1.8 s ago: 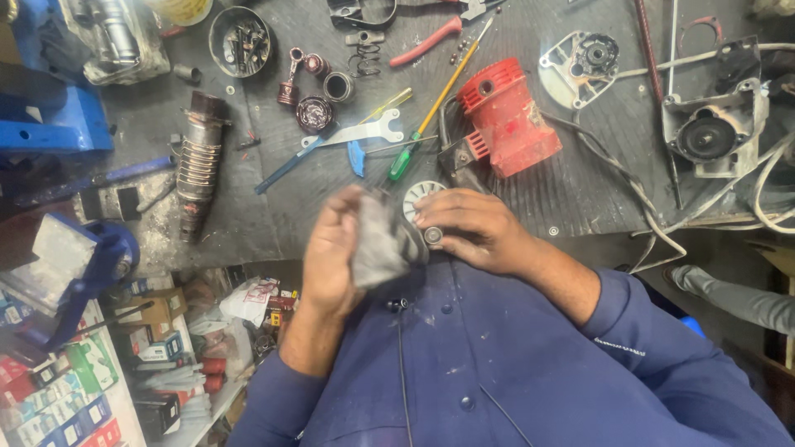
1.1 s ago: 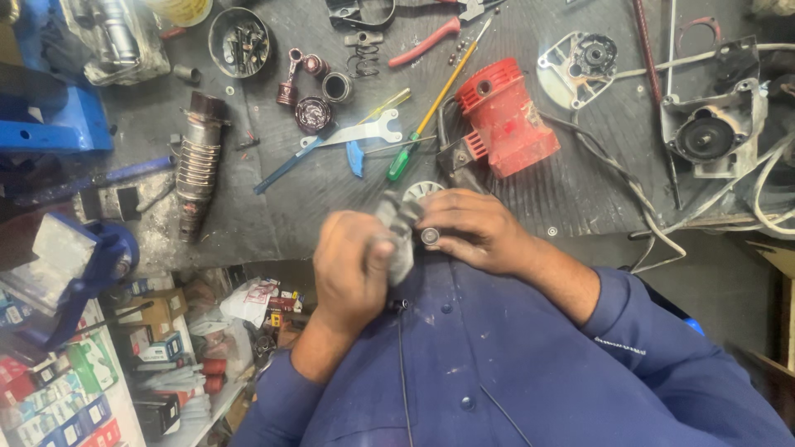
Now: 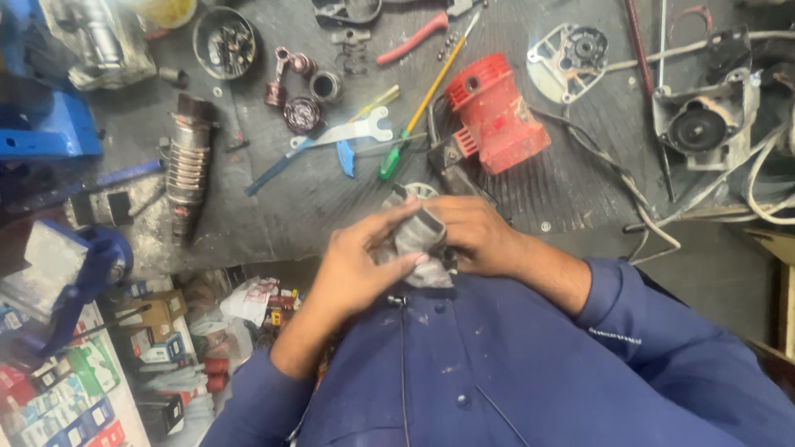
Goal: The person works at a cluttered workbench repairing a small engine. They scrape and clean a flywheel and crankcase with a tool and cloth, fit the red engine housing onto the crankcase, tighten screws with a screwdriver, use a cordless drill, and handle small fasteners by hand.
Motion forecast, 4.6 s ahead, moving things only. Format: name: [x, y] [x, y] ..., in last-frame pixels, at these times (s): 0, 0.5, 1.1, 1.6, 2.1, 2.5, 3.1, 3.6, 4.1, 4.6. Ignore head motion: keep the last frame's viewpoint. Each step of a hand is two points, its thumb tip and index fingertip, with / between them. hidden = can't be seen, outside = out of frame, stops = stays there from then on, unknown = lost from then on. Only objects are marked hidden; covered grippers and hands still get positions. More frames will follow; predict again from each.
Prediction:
grey cleaning cloth: [420, 248] [423, 252] [426, 258] [426, 256] [430, 246] [388, 245] [372, 229] [353, 241] stops
motor armature with white fan: [419, 192] [422, 196] [421, 199] [420, 199] [421, 192] [425, 206] [415, 210] [408, 225] [355, 294] [347, 297]
left hand: [420, 257]/[415, 204] [418, 264]/[411, 213] [417, 262]/[407, 214] [415, 257]/[406, 211] [422, 242]/[413, 200] [362, 232]/[370, 218] [359, 240]/[362, 228] [382, 272]/[379, 212] [374, 293]/[380, 230] [379, 313]/[386, 236]
right hand: [424, 259]/[418, 237] [424, 263]/[418, 241] [415, 269]/[422, 246] [413, 269]/[419, 241] [421, 255]/[424, 227] [435, 220]/[430, 202] [424, 225]/[450, 209] [424, 233]/[430, 217] [364, 319]/[376, 294] [354, 320]/[362, 287]

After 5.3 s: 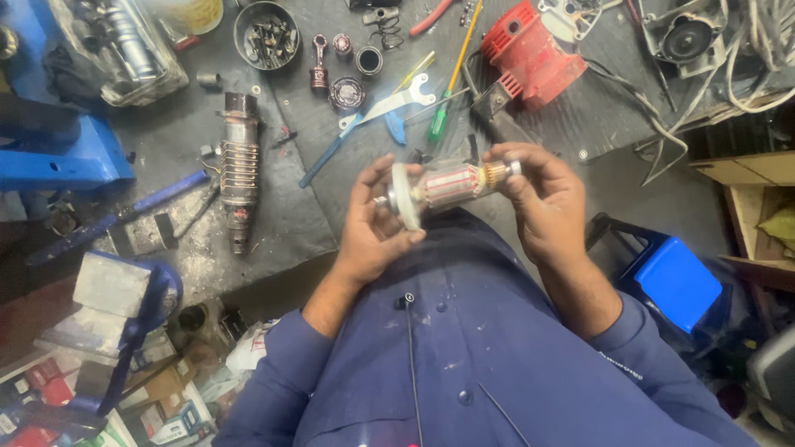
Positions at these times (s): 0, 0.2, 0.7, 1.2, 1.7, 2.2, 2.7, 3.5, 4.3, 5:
motor armature with white fan: [445, 186] [409, 193] [408, 181] [378, 183] [350, 185] stops
red motor housing with black handle: [533, 56] [533, 56] [533, 56] [533, 56] [539, 65] [565, 63] [617, 66] [555, 133] [552, 124] [545, 121]
left hand: [423, 239]/[390, 158] [416, 234]/[383, 154] [420, 211]/[372, 146] [389, 194]/[346, 148] [488, 179]/[473, 114] [472, 143]/[504, 142] [564, 174]/[573, 101] [489, 136]/[485, 126] [523, 143]/[515, 130] [500, 131]/[503, 122]
right hand: [508, 179]/[501, 160] [454, 210]/[449, 205] [450, 214]/[446, 199] [539, 126]/[583, 79] [516, 114]/[590, 37] [520, 114]/[591, 41] [558, 133]/[601, 65] [575, 98]/[553, 100] [549, 93]/[530, 110] [546, 91]/[527, 112]

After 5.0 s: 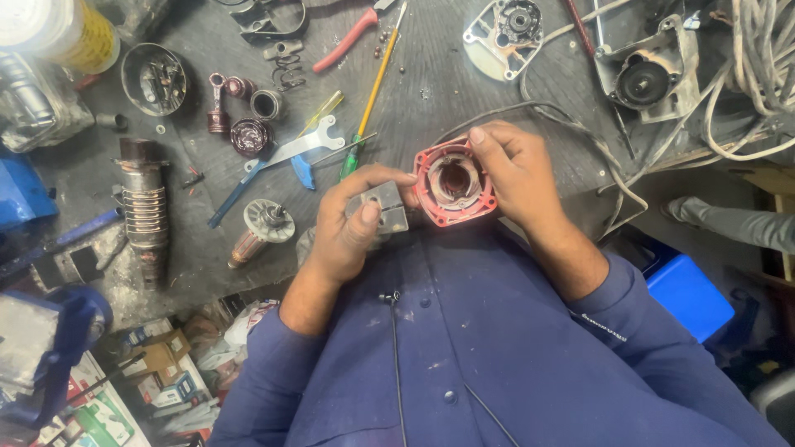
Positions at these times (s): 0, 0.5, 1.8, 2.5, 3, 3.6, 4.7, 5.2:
grey cleaning cloth: [307, 245] [307, 245] [307, 245] [307, 245] [307, 245] [307, 245] [349, 238] [353, 241]
red motor housing with black handle: [453, 181] [450, 186] [430, 142] [435, 151] [397, 124] [461, 148] [397, 135] [390, 157]
left hand: [376, 209]/[409, 178] [374, 200]/[387, 175] [356, 164]/[349, 141] [394, 198]/[390, 141] [393, 186]/[351, 137] [436, 239]/[467, 190] [353, 241]/[359, 226] [355, 236]/[361, 224]
right hand: [476, 134]/[464, 151] [475, 136]/[464, 152] [447, 171]/[452, 112] [446, 200]/[484, 130] [453, 198]/[455, 180] [482, 279]/[524, 167] [480, 142]/[485, 124] [471, 167]/[485, 126]

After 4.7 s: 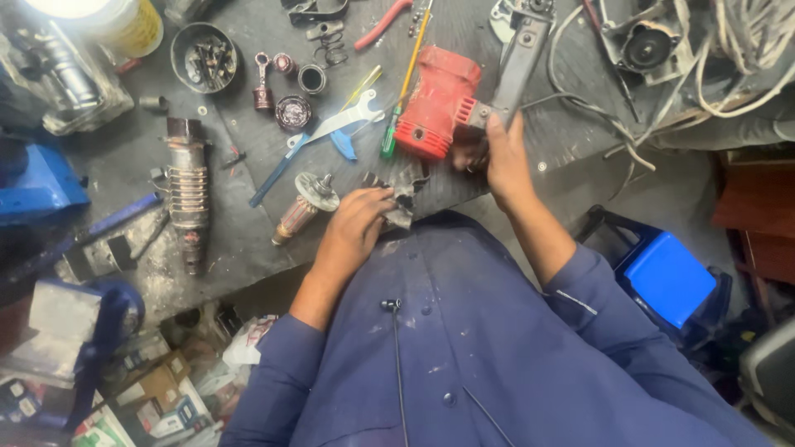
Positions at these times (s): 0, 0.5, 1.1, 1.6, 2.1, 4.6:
grey cleaning cloth: [393, 205] [397, 208] [398, 208] [369, 190] [376, 173] [324, 171]
blue T-handle key: [344, 145] [344, 145] [344, 145] [344, 145] [344, 145] [455, 98]
left hand: [381, 221]/[389, 204] [383, 216]/[391, 202] [381, 213]/[390, 199] [367, 206]/[364, 196] [382, 190]/[368, 168] [394, 99]/[373, 92]
right hand: [496, 120]/[495, 107] [490, 142]/[499, 105] [492, 167]/[519, 131] [467, 202]/[475, 165] [504, 168]/[499, 143] unknown

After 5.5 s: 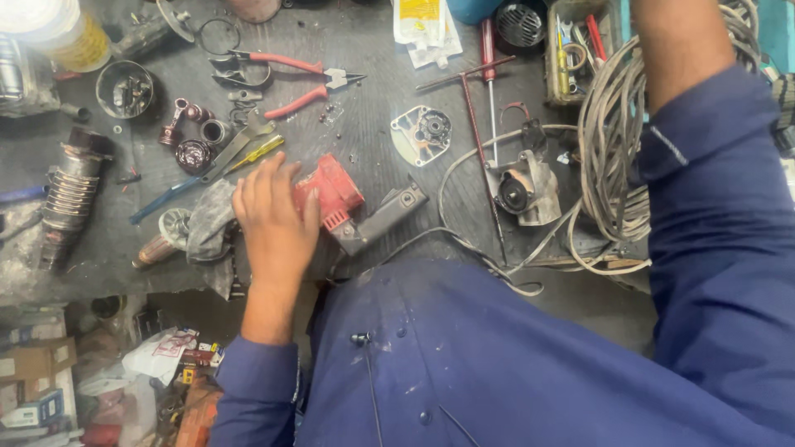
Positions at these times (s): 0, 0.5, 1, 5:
left hand: [316, 196]/[296, 166] [320, 194]/[308, 172] [344, 216]/[310, 173] [324, 227]/[311, 171]

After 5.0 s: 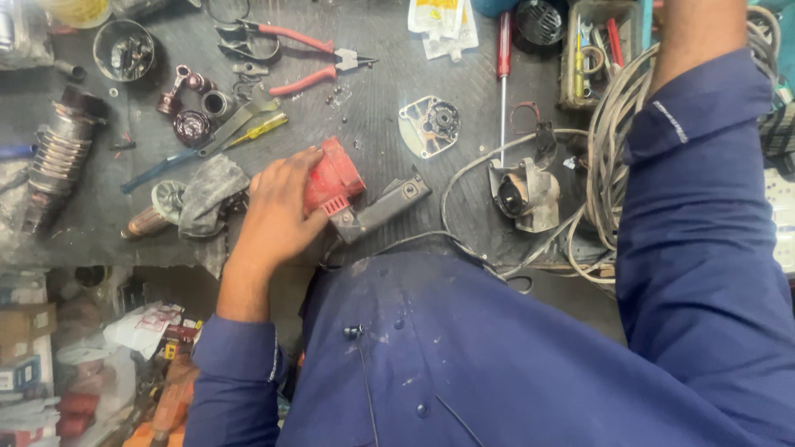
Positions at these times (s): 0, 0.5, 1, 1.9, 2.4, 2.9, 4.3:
red motor housing with black handle: [332, 178] [335, 178] [346, 177] [368, 172] [360, 176] [370, 199] [378, 189]
long red-handled screwdriver: [504, 77] [497, 68] [463, 113] [216, 436] outside outside [299, 340]
left hand: [323, 212]/[315, 153] [329, 211]/[319, 153] [342, 213]/[337, 156] [377, 211]/[387, 213] [377, 231]/[394, 219] [372, 239]/[403, 159] [373, 222]/[400, 160]

